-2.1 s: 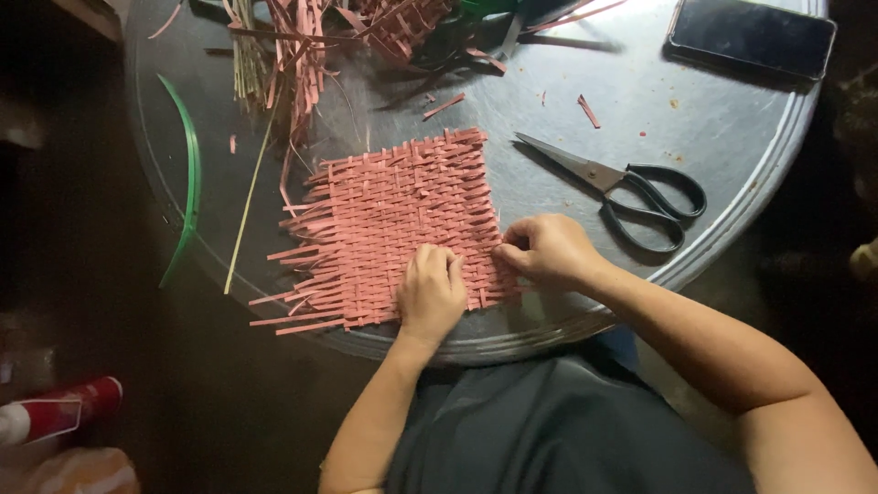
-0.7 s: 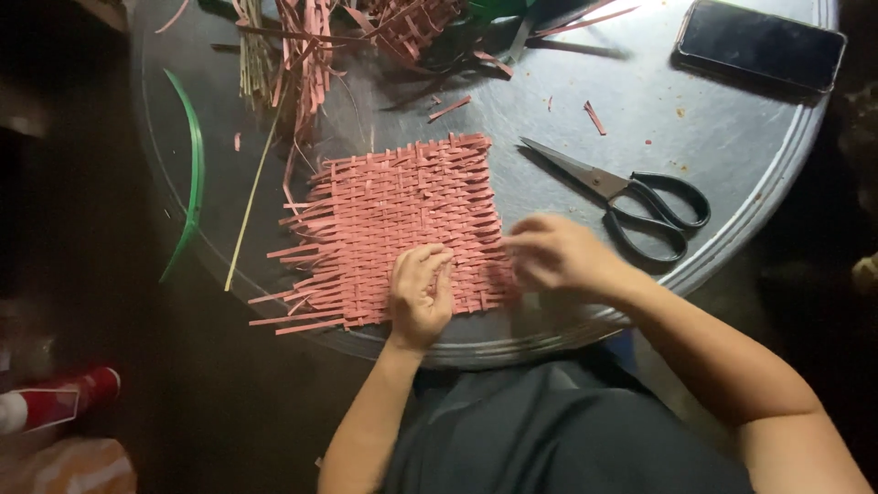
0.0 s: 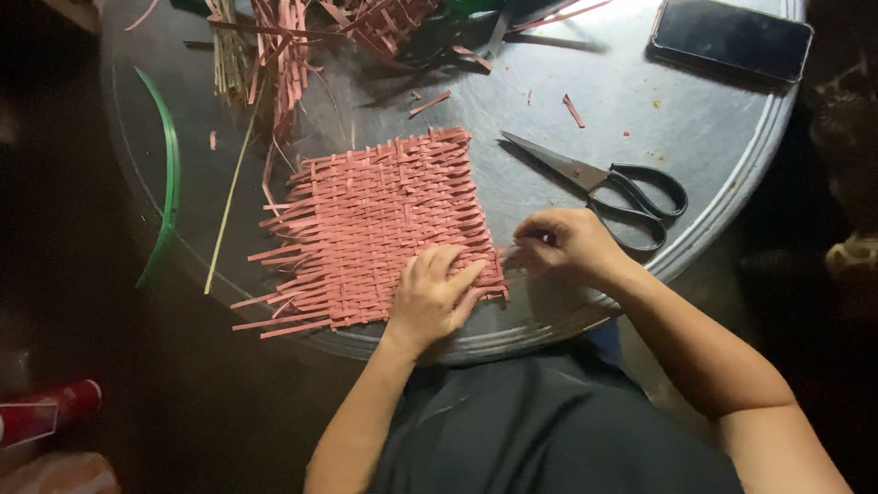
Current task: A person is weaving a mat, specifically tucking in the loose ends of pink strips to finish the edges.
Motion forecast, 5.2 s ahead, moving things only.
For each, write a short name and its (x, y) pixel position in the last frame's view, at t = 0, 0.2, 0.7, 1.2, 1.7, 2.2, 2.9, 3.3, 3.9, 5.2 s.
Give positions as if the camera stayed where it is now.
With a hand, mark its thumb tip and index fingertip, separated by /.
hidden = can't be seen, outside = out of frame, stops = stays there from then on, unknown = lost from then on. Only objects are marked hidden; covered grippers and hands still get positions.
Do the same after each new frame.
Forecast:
pink woven mat: (395, 228) (396, 230) (394, 230) (390, 233) (385, 236) (358, 239) (353, 238) (353, 231) (359, 237) (358, 237)
left hand: (482, 289)/(482, 263) (489, 294)/(494, 262) (490, 296)/(486, 278) (468, 295)/(465, 282) (415, 273)/(456, 260) (459, 287)/(444, 274) (465, 286)/(441, 266) (453, 295)/(434, 276) (446, 284)/(408, 261) (441, 297)/(411, 278)
right hand: (524, 245)/(517, 239) (513, 250)/(507, 240) (498, 263)/(494, 255) (481, 254)/(484, 251) (485, 251)/(486, 251) (470, 263)/(473, 259) (458, 279)/(463, 284) (460, 274)/(466, 283) (467, 269)/(477, 275) (463, 280)/(470, 283)

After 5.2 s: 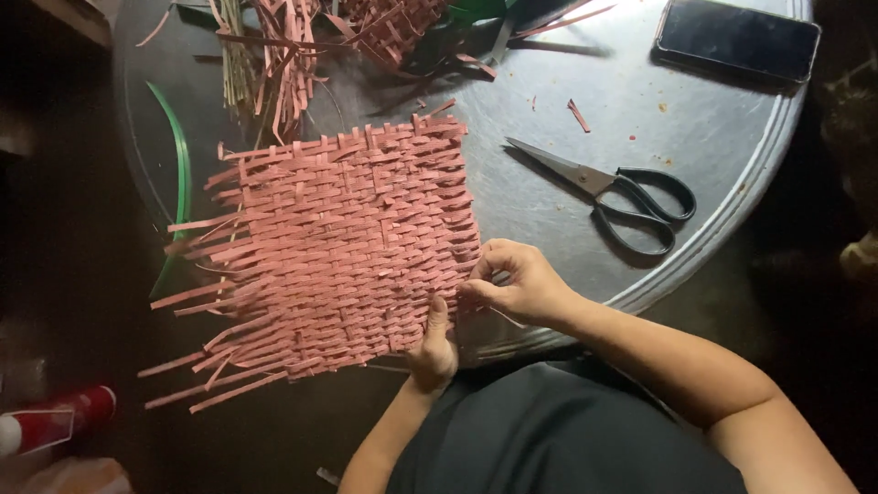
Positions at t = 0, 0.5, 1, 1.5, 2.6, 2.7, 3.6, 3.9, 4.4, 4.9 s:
pink woven mat: (362, 243) (365, 260) (372, 243) (362, 243) (375, 230) (377, 229) (387, 238) (393, 239) (393, 238) (386, 237)
left hand: (445, 302)/(414, 283) (460, 305)/(416, 283) (447, 304)/(449, 297) (473, 296)/(435, 270) (433, 310)/(437, 296) stops
right hand: (466, 285)/(473, 288) (468, 289)/(478, 289) (467, 283)/(470, 284) (469, 284)/(478, 289) (495, 288)/(474, 286) (491, 289)/(474, 284) (478, 298)/(486, 260) (476, 289)/(476, 277) (475, 295)/(478, 285) (469, 290)/(479, 285)

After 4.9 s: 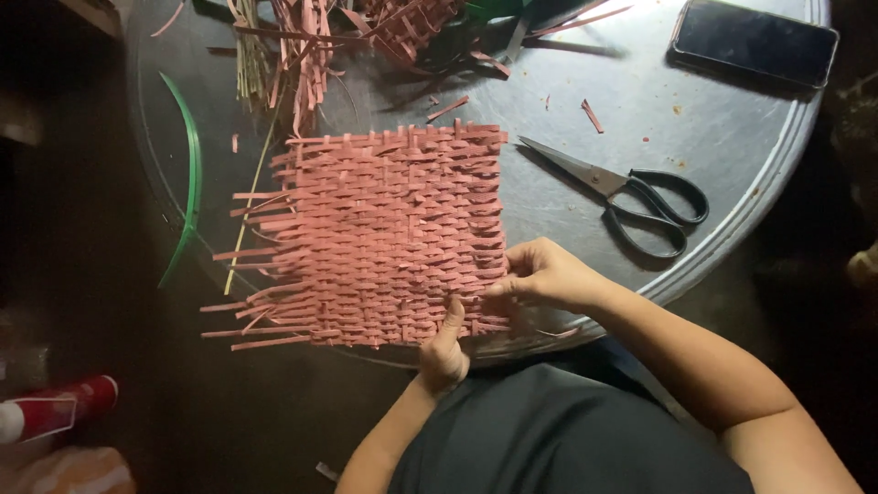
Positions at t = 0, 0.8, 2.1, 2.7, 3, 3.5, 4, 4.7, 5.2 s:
pink woven mat: (399, 236) (399, 253) (403, 248) (402, 249) (403, 248) (401, 249) (403, 248) (402, 253) (417, 212)
left hand: (447, 313)/(452, 299) (448, 318)/(455, 301) (450, 320)/(457, 305) (457, 314)/(456, 297) (459, 313)/(453, 295) (459, 313)/(450, 297) (462, 312)/(456, 299) (462, 315)/(459, 307) (475, 312)/(488, 291)
right hand: (482, 291)/(492, 287) (490, 286)/(481, 285) (488, 283)/(489, 280) (486, 292)/(487, 289) (486, 295)/(489, 291) (486, 295)/(494, 294) (481, 288)/(498, 287) (484, 279)/(492, 289) (498, 236)/(503, 246)

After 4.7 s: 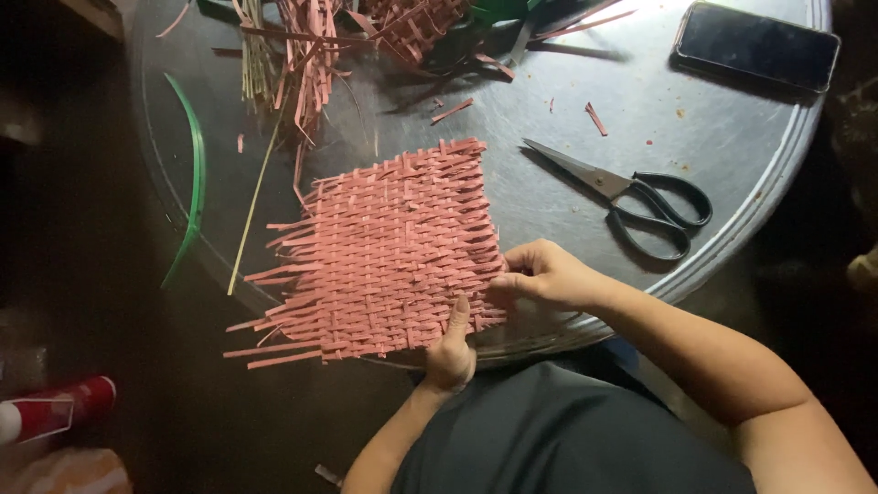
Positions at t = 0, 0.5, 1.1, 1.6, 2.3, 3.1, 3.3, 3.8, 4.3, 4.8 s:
pink woven mat: (405, 254) (421, 213) (417, 226) (417, 226) (415, 230) (411, 226) (410, 233) (411, 241) (400, 235) (398, 236)
left hand: (464, 317)/(461, 308) (478, 313)/(491, 293) (488, 288)/(484, 272) (480, 299)/(476, 283) (463, 271)/(494, 286) (467, 296)/(475, 291) (471, 293)/(471, 285) (487, 289)/(463, 265) (501, 293)/(471, 262) (488, 285)/(464, 253)
right hand: (487, 281)/(495, 291) (502, 238)/(507, 248) (543, 281)/(531, 272) (541, 284)/(528, 282) (498, 300)/(505, 294) (504, 269)/(508, 271) (504, 270)/(512, 269) (500, 273)/(510, 274) (500, 272)/(511, 277) (499, 277)/(509, 281)

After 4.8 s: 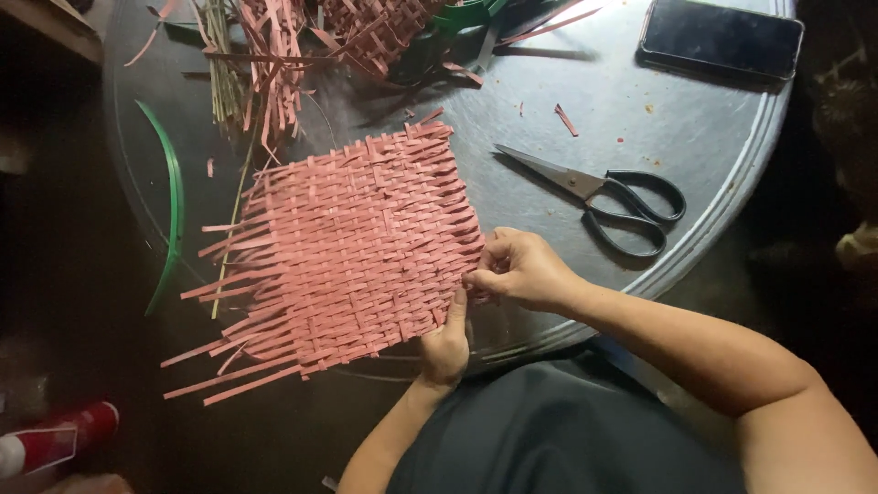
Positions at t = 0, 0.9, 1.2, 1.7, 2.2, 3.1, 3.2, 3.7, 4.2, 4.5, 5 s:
pink woven mat: (370, 247) (378, 242) (392, 241) (385, 248) (392, 239) (396, 241) (391, 240) (398, 236) (391, 241) (371, 246) (373, 241)
left hand: (464, 289)/(438, 258) (459, 304)/(471, 333) (463, 318)/(460, 322) (473, 330)/(448, 310) (469, 329)/(448, 309) (458, 290)/(453, 278) (454, 292)/(445, 279) (454, 305)/(440, 290) (453, 303)/(430, 284) (455, 315)/(434, 303) (468, 305)/(438, 280)
right hand: (474, 279)/(485, 283) (476, 280)/(487, 282) (474, 283)/(488, 284) (477, 287)/(496, 289) (480, 296)/(482, 294) (474, 300)/(476, 293) (480, 305)/(475, 287) (490, 289)/(484, 283) (479, 290)/(485, 291) (475, 285)/(480, 288) (482, 287)/(493, 293)

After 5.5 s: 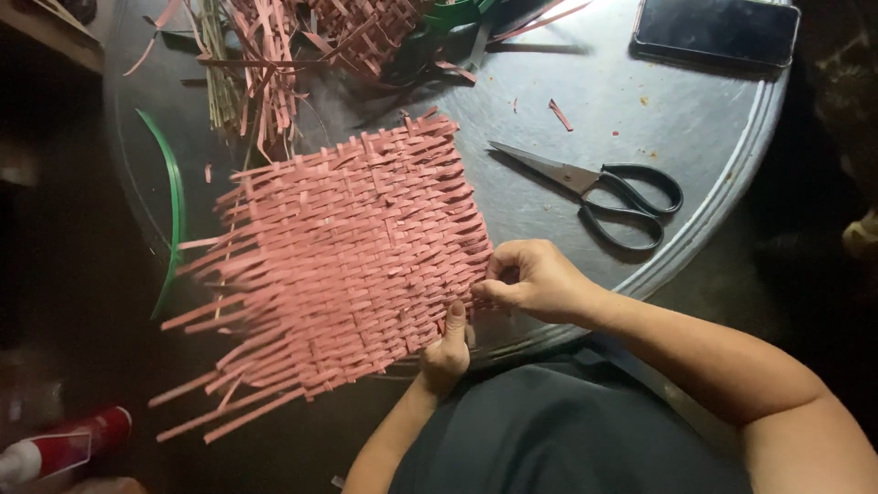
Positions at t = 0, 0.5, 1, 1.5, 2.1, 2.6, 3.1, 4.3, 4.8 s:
pink woven mat: (370, 252) (366, 255) (383, 248) (389, 249) (385, 250) (391, 249) (387, 256) (396, 256) (398, 248)
left hand: (472, 333)/(444, 314) (478, 306)/(440, 284) (457, 291)/(412, 266) (463, 308)/(428, 288) (463, 289)/(423, 262) (459, 297)/(422, 269) (464, 300)/(430, 272) (472, 289)/(449, 270) (460, 303)/(445, 286)
right hand: (481, 286)/(489, 291) (481, 286)/(488, 289) (484, 285)/(486, 284) (484, 272)/(491, 270) (469, 288)/(476, 276) (462, 289)/(468, 279) (463, 295)/(468, 276) (456, 298)/(468, 281) (481, 285)/(482, 292)

